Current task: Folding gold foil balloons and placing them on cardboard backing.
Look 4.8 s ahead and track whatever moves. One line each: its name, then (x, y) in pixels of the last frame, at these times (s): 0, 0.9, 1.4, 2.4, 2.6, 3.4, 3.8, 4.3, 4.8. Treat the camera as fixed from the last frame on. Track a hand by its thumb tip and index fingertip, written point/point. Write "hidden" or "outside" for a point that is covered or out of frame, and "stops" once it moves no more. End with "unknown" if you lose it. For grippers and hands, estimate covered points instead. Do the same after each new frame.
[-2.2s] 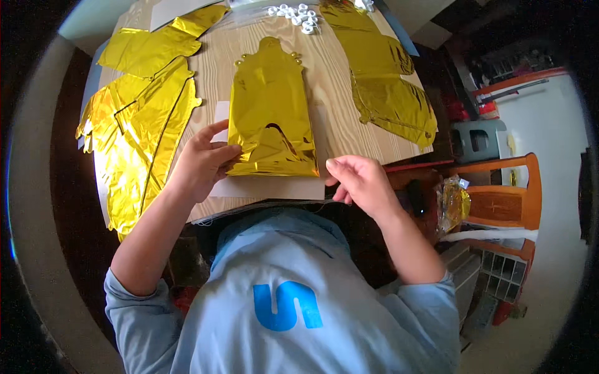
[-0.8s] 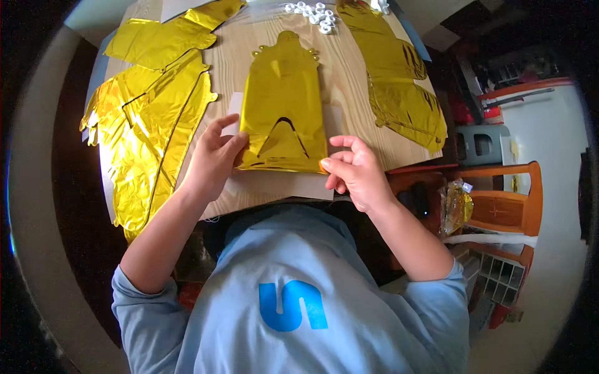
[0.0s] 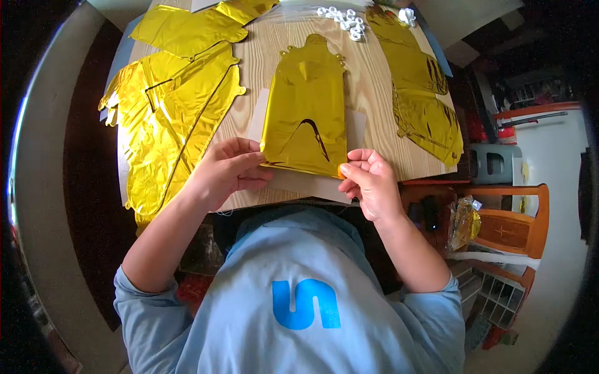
left hand: (259, 153)/(261, 151) (256, 160)/(257, 157) (255, 159)/(261, 160) (261, 147)/(261, 155) (265, 148)/(261, 155) (267, 151)/(260, 161) (266, 155)/(258, 162) (265, 163)/(258, 147) (286, 209)/(290, 170)
right hand: (344, 164)/(349, 155) (346, 173)/(341, 175) (339, 175)/(338, 181) (339, 170)/(344, 169) (337, 175)/(344, 170) (336, 180)/(351, 157) (338, 180)/(339, 168) stops

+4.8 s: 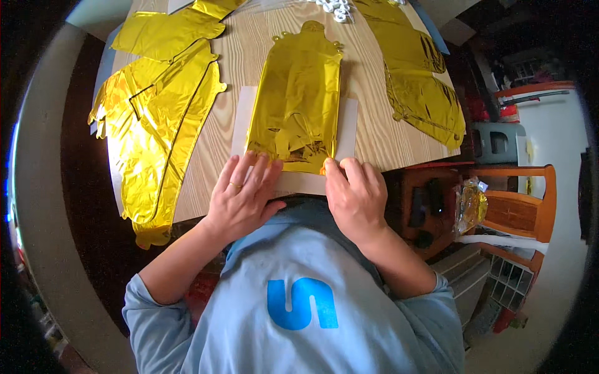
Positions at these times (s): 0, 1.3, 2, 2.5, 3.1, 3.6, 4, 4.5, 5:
left hand: (280, 205)/(280, 164) (281, 212)/(274, 168) (283, 185)/(287, 146) (279, 204)/(281, 148) (274, 208)/(277, 152) (269, 124)/(269, 81) (283, 91)/(268, 46) (305, 147)/(272, 102) (303, 157)/(278, 106)
right hand: (331, 175)/(332, 162) (292, 198)/(286, 164) (289, 200)/(283, 169) (298, 197)/(288, 164) (284, 196)/(284, 159) (283, 199)/(275, 167) (284, 199)/(274, 168) (314, 180)/(311, 155) (260, 151)/(256, 103)

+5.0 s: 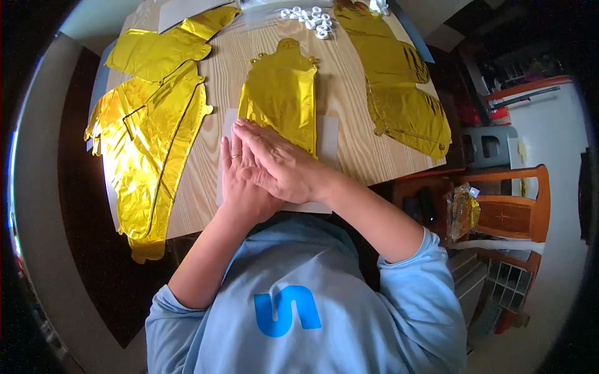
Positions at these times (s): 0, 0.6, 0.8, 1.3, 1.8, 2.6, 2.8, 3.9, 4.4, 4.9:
folded gold foil balloon: (280, 112) (281, 116) (278, 115) (281, 117) (276, 124) (275, 141) stops
cardboard backing sheet: (278, 161) (278, 161) (278, 161) (278, 161) (280, 160) (282, 174) (282, 175) (281, 178) (279, 174) (279, 174)
left hand: (288, 175)/(262, 127) (305, 183)/(257, 126) (303, 183)/(255, 127) (303, 182)/(256, 124) (259, 193)/(247, 143) (256, 197)/(257, 161) (256, 196)/(257, 161) (260, 191)/(263, 157) (267, 223)/(262, 177) (254, 213)/(248, 179)

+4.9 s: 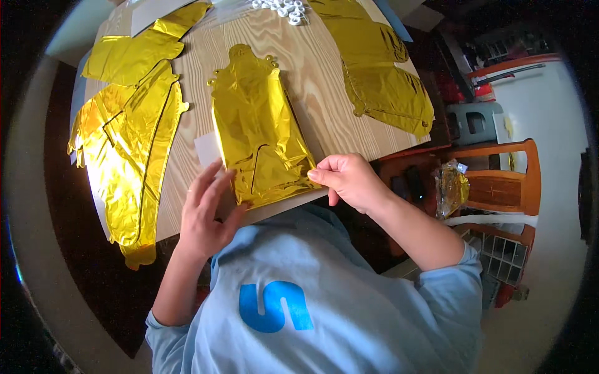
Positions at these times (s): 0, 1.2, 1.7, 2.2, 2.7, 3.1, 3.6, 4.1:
left hand: (239, 206)/(229, 171) (233, 181)/(209, 147) (226, 180)/(208, 140) (226, 180)/(218, 146) (276, 218)/(285, 177) (276, 225)/(279, 178) (257, 238)/(262, 188) (257, 210)/(265, 170)
right hand: (308, 173)/(312, 179) (311, 163)/(318, 169) (308, 164)/(320, 168) (303, 167)/(315, 167) (303, 168)/(316, 167) (291, 200)/(282, 175) (279, 215)/(272, 182) (274, 214)/(255, 190)

